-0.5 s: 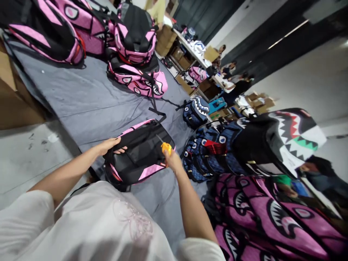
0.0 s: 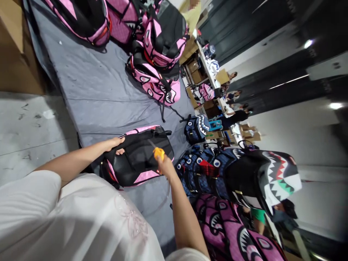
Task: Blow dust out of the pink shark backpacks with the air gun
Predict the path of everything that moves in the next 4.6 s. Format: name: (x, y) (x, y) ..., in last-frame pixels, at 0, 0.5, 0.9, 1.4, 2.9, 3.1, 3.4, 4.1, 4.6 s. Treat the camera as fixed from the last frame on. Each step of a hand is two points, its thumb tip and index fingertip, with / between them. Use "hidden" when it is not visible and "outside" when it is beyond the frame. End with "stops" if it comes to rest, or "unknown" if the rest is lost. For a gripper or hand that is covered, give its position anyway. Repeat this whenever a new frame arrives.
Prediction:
yellow air gun: (159, 154) (147, 180) (171, 185) (168, 213) (129, 187) (129, 186) (130, 185) (129, 185) (124, 196)
pink shark backpack: (138, 156) (141, 155) (141, 152) (145, 156) (147, 154) (148, 153) (152, 152) (145, 153) (148, 152)
left hand: (127, 138)/(126, 148) (133, 147)/(133, 138) (139, 187)/(149, 172) (136, 163)/(137, 167) (127, 138)/(126, 140) (129, 137)/(127, 141) (128, 135)/(130, 143) (127, 136)/(132, 143) (127, 133)/(134, 145)
right hand: (152, 159)/(152, 161) (156, 175)/(156, 175) (173, 186)/(173, 189) (170, 213)/(167, 218) (126, 191)/(135, 185) (125, 191)/(134, 185) (125, 191)/(133, 184) (125, 191)/(133, 183) (121, 197)/(127, 194)

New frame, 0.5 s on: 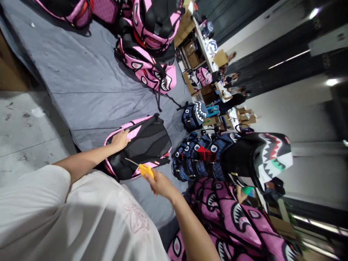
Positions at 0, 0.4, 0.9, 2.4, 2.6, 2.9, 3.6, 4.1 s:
yellow air gun: (145, 171) (170, 173) (168, 199) (129, 178) (129, 178) (130, 176) (128, 176) (124, 187)
pink shark backpack: (138, 147) (138, 144) (142, 147) (144, 145) (145, 144) (148, 143) (142, 145) (144, 143)
left hand: (129, 139)/(129, 130) (138, 178)/(147, 163) (134, 155)/(135, 159) (122, 131)/(120, 133) (124, 130)/(122, 134) (122, 128)/(125, 136) (122, 129)/(128, 136) (121, 125)/(130, 137)
right hand: (153, 165)/(154, 166) (171, 174)/(172, 177) (169, 200)/(167, 204) (126, 182)/(134, 176) (125, 183)/(134, 177) (125, 183)/(133, 175) (125, 182)/(133, 175) (122, 189)/(128, 185)

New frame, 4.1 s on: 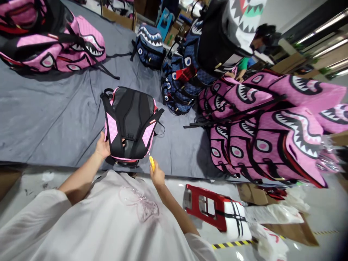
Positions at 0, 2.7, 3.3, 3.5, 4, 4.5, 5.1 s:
yellow air gun: (152, 163) (151, 179) (155, 170) hidden hidden hidden (159, 161)
pink shark backpack: (130, 125) (129, 124) (135, 132) (150, 140) (151, 135) (146, 133) (147, 134)
left hand: (101, 132)/(118, 132) (133, 170)/(134, 164) (132, 128)/(134, 124) (151, 144)/(151, 145) (155, 127)/(150, 129) (145, 123)/(138, 127) (152, 125)/(146, 129)
right hand: (151, 166)/(153, 160) (151, 182)/(149, 180) (153, 171)/(149, 168) unknown

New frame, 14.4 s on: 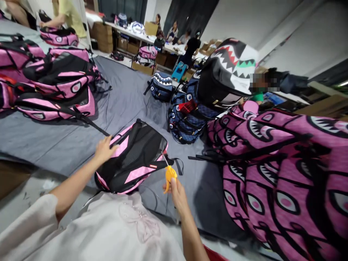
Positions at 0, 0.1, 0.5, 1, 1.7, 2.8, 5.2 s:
yellow air gun: hidden (165, 169) (165, 142) (139, 155) (137, 144) (144, 163) (133, 192)
pink shark backpack: (132, 158) (133, 158) (132, 156) (130, 156) (130, 156) (130, 156) (135, 147)
left hand: (116, 148)/(111, 139) (123, 160)/(117, 145) (109, 151)/(112, 150) (106, 150)/(110, 152) (107, 151)/(112, 153) (120, 158)/(121, 151) (109, 146)/(112, 150)

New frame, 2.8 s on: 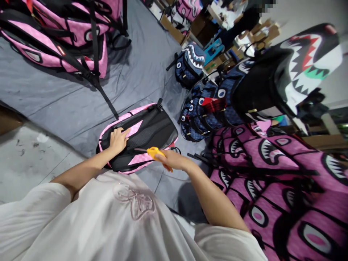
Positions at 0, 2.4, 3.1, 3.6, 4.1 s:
yellow air gun: (154, 153) (132, 172) (137, 167) (136, 175) (121, 191)
pink shark backpack: (138, 138) (144, 129) (145, 129) (148, 126) (150, 125)
left hand: (126, 138)/(129, 130) (117, 120)/(118, 125) (127, 118)/(132, 124) (126, 115)/(134, 127) (128, 118)/(135, 129)
right hand: (163, 146)/(165, 153) (128, 177)/(135, 176) (134, 171)/(140, 170) (133, 178)/(137, 177) (113, 193)/(118, 190)

